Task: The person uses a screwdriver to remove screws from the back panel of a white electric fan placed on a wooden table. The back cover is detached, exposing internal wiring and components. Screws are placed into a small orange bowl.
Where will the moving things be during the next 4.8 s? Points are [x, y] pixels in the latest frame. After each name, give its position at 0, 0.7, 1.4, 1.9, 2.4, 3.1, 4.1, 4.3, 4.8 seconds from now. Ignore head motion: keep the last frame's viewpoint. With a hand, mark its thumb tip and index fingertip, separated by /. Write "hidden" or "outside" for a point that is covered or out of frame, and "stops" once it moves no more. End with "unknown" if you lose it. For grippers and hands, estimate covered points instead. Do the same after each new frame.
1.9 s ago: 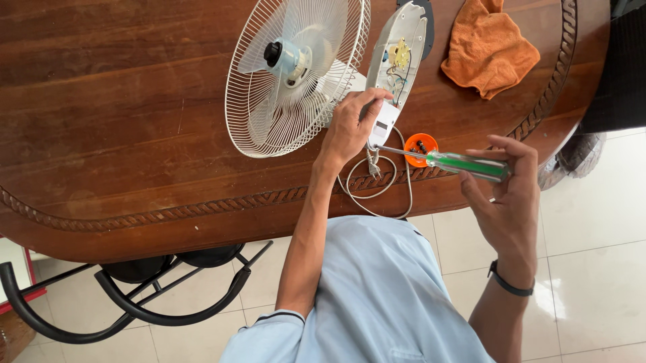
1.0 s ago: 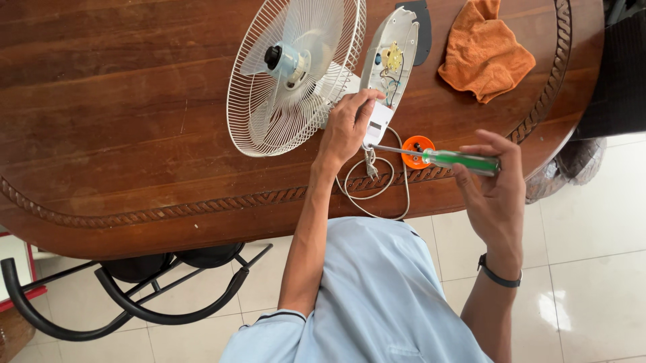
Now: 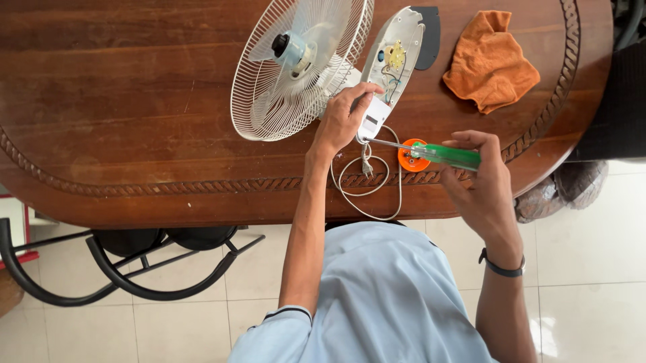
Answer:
green-handled screwdriver: [426, 152] [431, 155] [433, 146] [427, 145] [438, 139] [385, 143] [419, 160] [419, 157] [391, 131]
left hand: [372, 94]/[381, 91] [373, 95]/[383, 91] [374, 91]/[383, 83] [369, 90]/[379, 84] [368, 89]/[379, 84] [372, 86]/[381, 78] [365, 92]/[375, 85] stops
right hand: [437, 155]/[458, 132] [456, 163]/[462, 148] [448, 155]/[467, 122] [439, 155]/[469, 117] [462, 138]/[480, 126] [363, 141]/[370, 133] [408, 163]/[408, 160] [411, 157]/[409, 152] [357, 142]/[383, 95]

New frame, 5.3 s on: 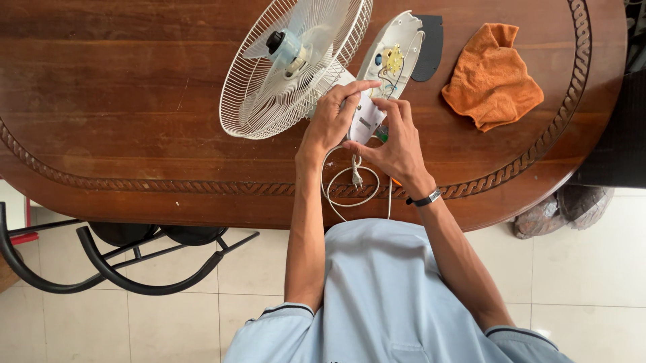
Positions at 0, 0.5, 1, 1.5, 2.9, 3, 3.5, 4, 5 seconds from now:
green-handled screwdriver: [383, 134] [387, 137] [379, 143] [416, 139] [439, 116] [439, 118] [434, 118] stops
left hand: [360, 91]/[376, 84] [365, 95]/[376, 81] [364, 119]/[377, 82] [367, 122]/[375, 84] [367, 118]/[369, 104] [368, 119]/[368, 105] [366, 118]/[368, 105] [366, 119]/[368, 105] [371, 121]/[375, 102]
right hand: [345, 146]/[377, 101] [349, 148]/[380, 101] [347, 144]/[379, 106] [403, 126]/[414, 113] [494, 104]/[469, 110] [494, 104]/[468, 109] [467, 116]/[468, 115] [449, 124]/[466, 111] [453, 125]/[471, 97]

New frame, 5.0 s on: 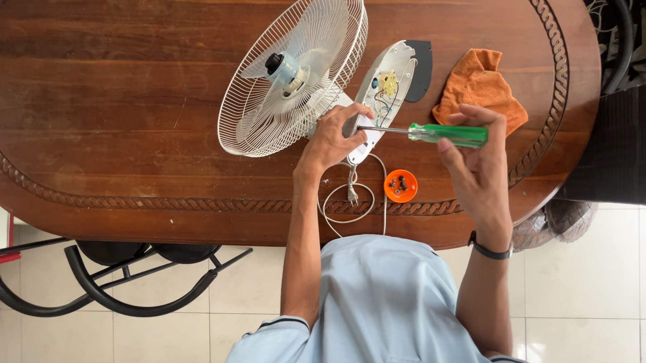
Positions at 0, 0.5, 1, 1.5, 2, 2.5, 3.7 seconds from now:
green-handled screwdriver: [425, 132] [425, 134] [428, 129] [427, 133] [428, 131] [440, 127] [387, 151]
left hand: [366, 134]/[370, 116] [366, 135]/[370, 120] [367, 135]/[371, 119] [367, 136]/[371, 121] [367, 135]/[370, 120] [368, 132]/[371, 119] [360, 115]/[376, 111]
right hand: [446, 140]/[462, 113] [453, 136]/[466, 103] [461, 135]/[474, 94] [450, 133]/[465, 107] [452, 135]/[476, 97] [473, 131]/[504, 101] [350, 169]/[378, 123]

